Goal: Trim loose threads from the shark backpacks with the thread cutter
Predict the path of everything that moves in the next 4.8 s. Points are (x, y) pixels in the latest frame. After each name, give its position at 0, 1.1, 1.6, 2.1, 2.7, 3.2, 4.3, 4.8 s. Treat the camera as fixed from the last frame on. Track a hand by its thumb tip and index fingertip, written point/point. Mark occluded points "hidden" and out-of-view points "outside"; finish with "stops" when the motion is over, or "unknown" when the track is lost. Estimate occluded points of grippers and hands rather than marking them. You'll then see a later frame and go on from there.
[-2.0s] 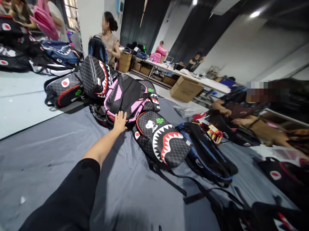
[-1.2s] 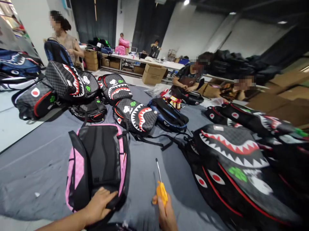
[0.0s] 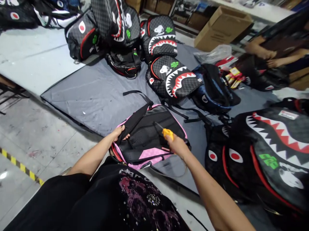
pink and black shark backpack: (149, 137) (151, 136) (152, 134) (153, 133) (153, 134) (157, 134) (158, 129) (159, 128)
orange thread cutter with metal tip: (167, 133) (200, 161) (197, 160) (171, 179) (145, 179) (147, 174) (152, 167) (154, 170)
left hand: (126, 124)/(129, 130) (144, 143)/(144, 145) (151, 154)/(153, 144) (127, 126)/(127, 128) (128, 126)/(130, 130) (134, 126)/(139, 134) (131, 121)/(136, 131) (132, 119)/(138, 129)
right hand: (158, 139)/(158, 138) (195, 162)/(194, 165) (194, 162)/(197, 164) (169, 179)/(169, 180) (142, 180)/(144, 182) (145, 177)/(147, 180) (151, 168)/(154, 169) (151, 173)/(153, 174)

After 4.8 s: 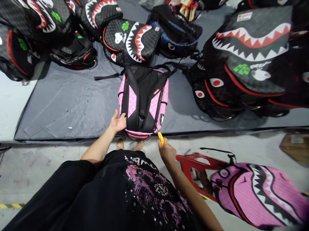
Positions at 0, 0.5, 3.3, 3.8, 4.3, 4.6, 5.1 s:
pink and black shark backpack: (143, 101) (142, 102) (156, 105) (149, 109) (155, 107) (159, 104) (155, 102)
orange thread cutter with metal tip: (161, 138) (159, 158) (145, 138) (176, 128) (157, 130) (156, 128) (182, 137)
left hand: (116, 109)/(127, 114) (118, 108)/(131, 112) (153, 104)/(147, 107) (146, 95)/(141, 101) (153, 94)/(146, 101) (154, 94)/(148, 100) (154, 91)/(147, 97)
right hand: (160, 142)/(162, 142) (158, 161)/(160, 159) (146, 139)/(147, 136) (174, 131)/(175, 132) (159, 125)/(155, 132) (157, 124)/(152, 129) (177, 140)/(179, 141)

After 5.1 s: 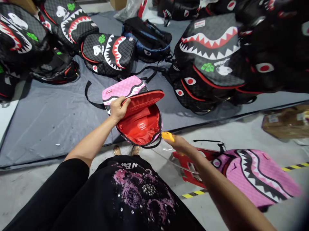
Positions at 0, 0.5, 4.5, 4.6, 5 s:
blue and black shark backpack: (147, 40) (147, 40) (143, 87) (143, 98) (143, 115)
orange thread cutter with metal tip: (167, 137) (168, 131) hidden (192, 121) (194, 120)
left hand: (129, 99)/(126, 105) (132, 106)/(130, 111) (124, 98)/(122, 96) (120, 107)/(120, 105) (127, 130)/(120, 119)
right hand: (163, 140)/(165, 140) (163, 133)/(167, 137) unknown

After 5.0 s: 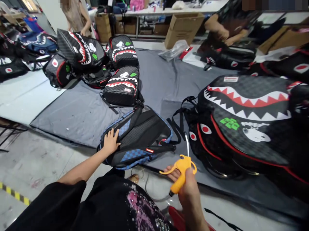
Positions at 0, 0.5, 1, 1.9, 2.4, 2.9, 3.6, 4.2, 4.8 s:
blue and black shark backpack: (137, 137) (135, 137) (134, 135) (136, 137) (141, 130) (140, 135) (140, 135) (146, 131) (147, 129)
orange thread cutter with metal tip: (182, 168) (158, 131) (139, 125) (181, 158) (180, 159) (152, 182) (142, 171) (148, 170) (153, 169)
left hand: (119, 143)/(119, 130) (111, 130)/(116, 137) (112, 131)/(116, 136) (129, 144)/(132, 147) (148, 151)/(148, 143) (125, 134)/(127, 136) (125, 133)/(131, 134) (125, 131)/(133, 139) (127, 128)/(137, 137)
right hand: (182, 168)/(171, 166) (154, 135)/(157, 137) (137, 129)/(141, 130) (176, 160)/(184, 164) (174, 163)/(182, 167) (153, 184)/(156, 187) (143, 174)/(145, 175) (144, 171)/(148, 170) (149, 171)/(152, 173)

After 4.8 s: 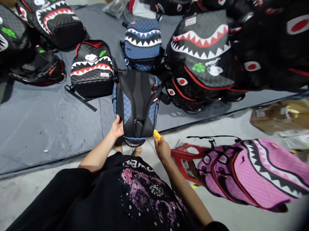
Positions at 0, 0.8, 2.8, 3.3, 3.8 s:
blue and black shark backpack: (137, 105) (137, 108) (147, 112) (139, 109) (142, 107)
orange thread cutter with metal tip: (157, 135) (153, 156) (133, 120) (166, 116) (149, 131)
left hand: (117, 114)/(131, 117) (140, 139)/(148, 125) (135, 93)/(132, 100) (124, 91)/(121, 100) (124, 91)/(123, 99)
right hand: (155, 139)/(157, 139) (154, 156)/(154, 155) (134, 129)/(135, 128) (165, 120)/(166, 121) (152, 126)/(147, 133)

